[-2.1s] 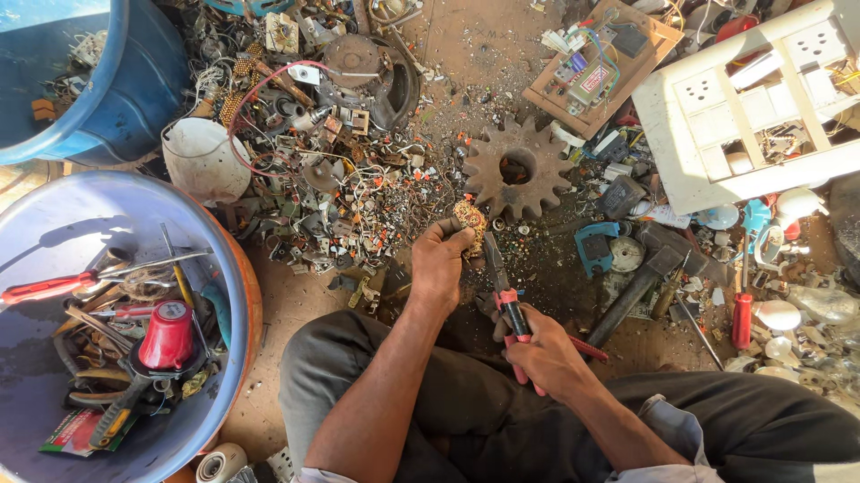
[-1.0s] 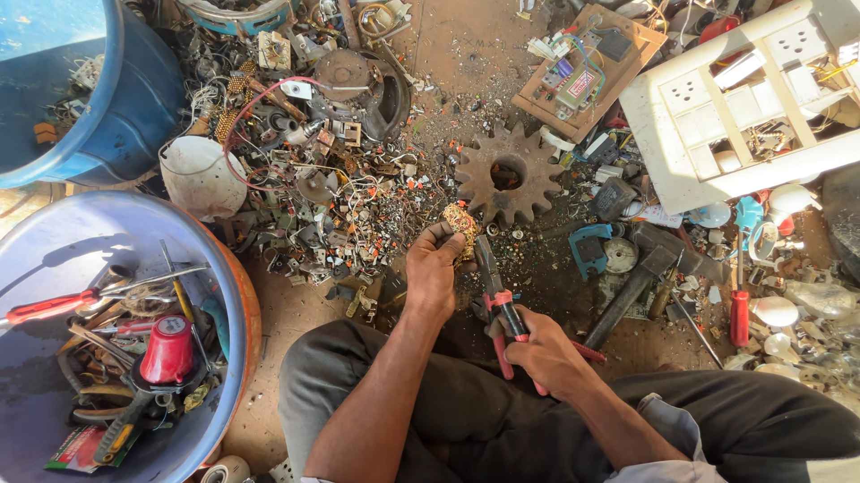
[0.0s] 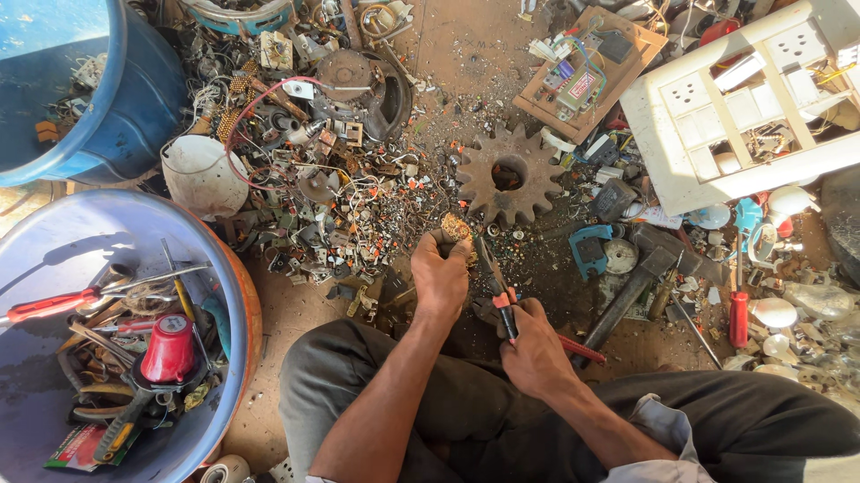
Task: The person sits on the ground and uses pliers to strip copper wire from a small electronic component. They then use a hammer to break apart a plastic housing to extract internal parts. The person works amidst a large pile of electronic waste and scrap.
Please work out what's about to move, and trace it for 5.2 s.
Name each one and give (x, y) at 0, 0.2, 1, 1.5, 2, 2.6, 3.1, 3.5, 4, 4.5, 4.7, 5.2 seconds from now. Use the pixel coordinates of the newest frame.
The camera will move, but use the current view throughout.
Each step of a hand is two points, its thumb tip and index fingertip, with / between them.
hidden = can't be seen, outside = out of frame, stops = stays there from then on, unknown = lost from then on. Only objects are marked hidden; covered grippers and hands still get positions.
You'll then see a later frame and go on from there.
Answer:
small copper-wound component: (457, 231) (463, 226) (462, 229) (465, 228) (468, 231) (471, 229) (463, 227) (478, 236) (471, 236) (457, 226) (465, 224) (450, 227)
pliers with red and black handles: (504, 298) (501, 299) (505, 299) (505, 292) (545, 281) (505, 300) (502, 300) (504, 309) (510, 293) (501, 308) (502, 309) (546, 284)
left hand: (467, 240)/(458, 236) (462, 238)/(458, 230) (468, 239)/(462, 236) (465, 235)/(461, 231) (468, 239)/(468, 233) (465, 238)/(471, 226) (469, 234)/(467, 236) (490, 244)/(474, 249) (456, 235)/(463, 240) (452, 232)/(454, 237) (463, 229)/(467, 224) (440, 224)/(442, 229)
right hand: (509, 345)/(506, 327) (508, 354)/(493, 332) (515, 346)/(508, 332) (505, 349)/(496, 331) (535, 334)/(524, 305) (520, 359)/(496, 336) (511, 357)/(502, 344) (494, 363)/(494, 351) (526, 340)/(520, 306) (506, 366)/(497, 345) (516, 383)/(516, 362) (551, 339)/(538, 305)

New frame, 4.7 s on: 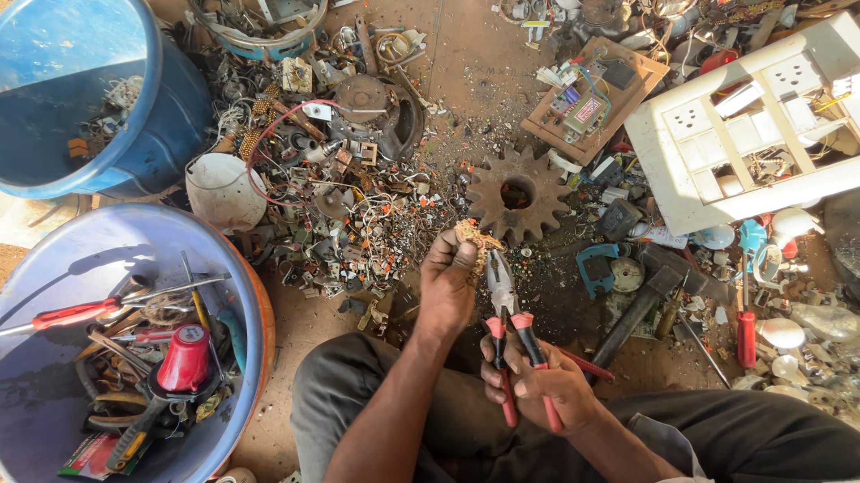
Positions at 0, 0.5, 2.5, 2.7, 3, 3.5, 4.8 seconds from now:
small copper-wound component: (474, 239) (460, 242) outside outside outside hidden hidden
pliers with red and black handles: (509, 323) (553, 300) (496, 349) stops
blue housing with dark metal core: (595, 267) (595, 267) (595, 267) (595, 267) (595, 267) (595, 267) (551, 265)
left hand: (472, 243)/(476, 239) (450, 239)/(452, 244) (478, 294)/(470, 274) (479, 293)/(471, 274) (476, 295)/(468, 275) (473, 298)/(465, 279) (488, 291)/(490, 281)
right hand: (523, 396)/(523, 375) (558, 354)/(545, 320) outside (689, 246)/(682, 234) (598, 273)/(598, 251) (759, 187)/(779, 178) (534, 294)/(547, 262)

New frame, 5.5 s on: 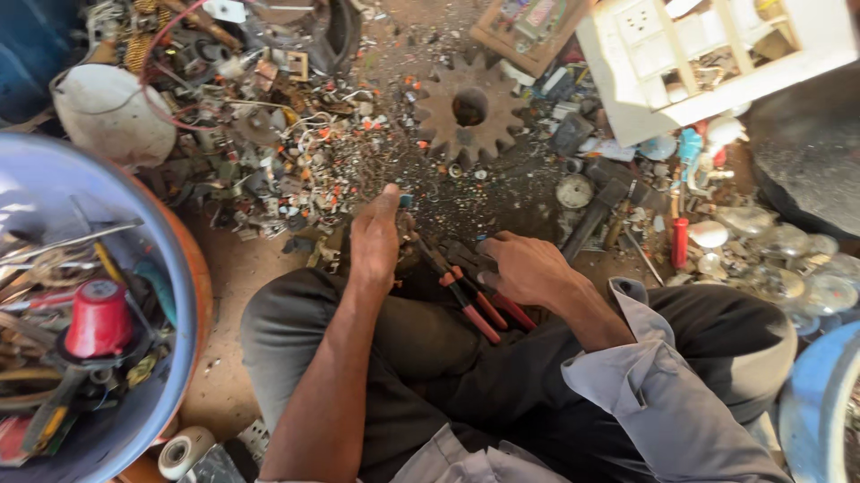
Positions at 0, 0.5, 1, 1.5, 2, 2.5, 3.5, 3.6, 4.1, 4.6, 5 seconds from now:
blue housing with dark metal core: (403, 212) (406, 211) (400, 223) (411, 236) (416, 239) (428, 238) (424, 234) (425, 235) (427, 235) stops
small screwdriver with olive-brown handle: hidden (616, 227) (628, 187) (434, 266) (441, 264) (442, 268) (450, 259) (449, 259) (451, 258) (457, 254) (459, 252)
left hand: (389, 191)/(403, 212) (395, 190)/(411, 215) (375, 188)/(409, 192) (402, 210)/(431, 210) (409, 212)/(436, 212) (425, 222)/(444, 220) (417, 216)/(436, 215) (416, 215)/(436, 214) (420, 215)/(434, 212) (420, 214)/(436, 214) (419, 214)/(437, 220)
right hand: (488, 271)/(490, 245) (619, 230)/(636, 230) (612, 217)/(626, 217) (454, 279)/(438, 276) (456, 282)/(444, 266) (454, 284)/(441, 277) (456, 272)/(467, 261) (456, 272)/(467, 262) (457, 268)/(471, 260) (466, 263)/(472, 249) (470, 259)/(476, 249)

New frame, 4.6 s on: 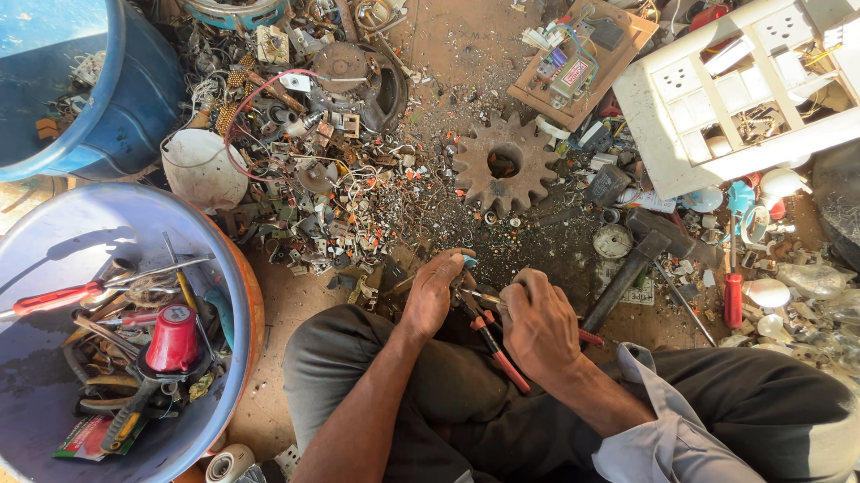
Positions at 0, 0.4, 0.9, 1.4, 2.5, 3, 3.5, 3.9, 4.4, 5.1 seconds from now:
blue housing with dark metal core: (465, 278) (465, 282) (474, 300) (478, 302) (476, 304) (475, 307) (473, 303) (473, 298) (484, 294) (497, 290)
small screwdriver with olive-brown handle: (489, 298) (491, 297) (495, 305) (500, 303) (499, 306) (495, 309) (497, 306) (501, 298) (507, 290) (518, 292)
left hand: (457, 256)/(473, 256) (456, 256)/(474, 262) (468, 262)/(485, 277) (474, 264)/(480, 271) (474, 265)/(486, 279) (473, 265)/(487, 282) (473, 265)/(485, 277) (467, 260)/(486, 283) (476, 266)/(477, 277) (489, 275)/(487, 271)
right hand: (499, 307)/(505, 294) (503, 304)/(509, 294) (481, 311)/(485, 300) (489, 313)/(492, 303) (485, 312)/(489, 303) (489, 314)/(490, 302) (488, 313)/(492, 302) (486, 316)/(493, 280) (485, 314)/(489, 297) (490, 309)/(494, 292)

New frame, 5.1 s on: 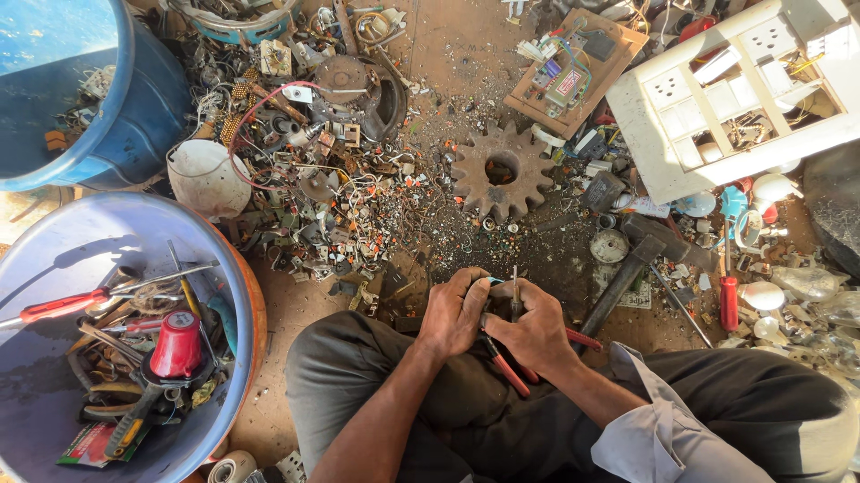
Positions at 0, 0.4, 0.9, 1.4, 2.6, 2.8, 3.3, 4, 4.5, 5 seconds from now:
pliers with red and black handles: (490, 345) (490, 345) (490, 345) (465, 299) (484, 232) (497, 225) (492, 221) (497, 236) (517, 217) (553, 231)
blue housing with dark metal core: (493, 295) (492, 273) (473, 191) (473, 186) (480, 193) (482, 191) (481, 196) (474, 208) (484, 201) (482, 200)
small screwdriver with olive-brown handle: (515, 297) (529, 283) hidden hidden hidden (522, 250) stops
left hand: (486, 279)/(483, 276) (491, 287)/(489, 262) (459, 205)/(460, 197) (456, 200)/(463, 193) (470, 202)/(466, 191) (469, 201)/(465, 192) (475, 203)/(469, 193) (480, 225)/(474, 191) (490, 219)/(467, 198) (488, 219)/(465, 199)
right hand: (487, 314)/(491, 296) (507, 280)/(508, 267) (513, 313)/(516, 296) (526, 339)/(540, 316) (527, 300)/(528, 277) (520, 269)/(522, 261) (517, 276)/(520, 266) (513, 282)/(514, 273) (519, 259)/(520, 254) (526, 258)/(524, 257)

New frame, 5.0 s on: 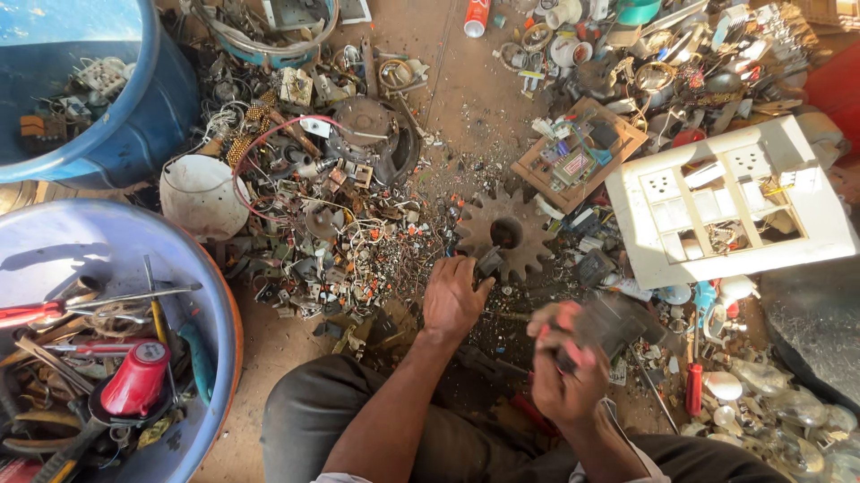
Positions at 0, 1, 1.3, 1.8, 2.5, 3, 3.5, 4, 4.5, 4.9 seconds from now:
pliers with red and black handles: (571, 319) (465, 360) stops
blue housing with dark metal core: (486, 263) (477, 260) (486, 260) (492, 257) (491, 264) (489, 264) (494, 262) (492, 262) (500, 265) (522, 327)
heavy hammer with dark metal handle: (625, 335) (609, 342) (662, 328) (582, 291) (542, 284) (539, 284) (567, 288) (570, 282) (518, 362) (497, 385)
left hand: (490, 282)/(470, 260) (480, 273)/(467, 266) (479, 271)/(473, 261) (473, 272)/(476, 255) (472, 276)/(478, 257) (473, 271)/(476, 260) (471, 273)/(475, 257) (471, 274)/(474, 258) (489, 273)/(483, 271) (521, 321)/(515, 316)
right hand: (535, 335)/(534, 335) (594, 338)/(599, 344) (616, 330)/(638, 330) (553, 313)/(564, 292) (535, 315)/(544, 308) (532, 315)/(542, 308) (548, 316)/(550, 311) (551, 309)/(554, 301) (505, 376)/(509, 385) (546, 332)/(536, 317)

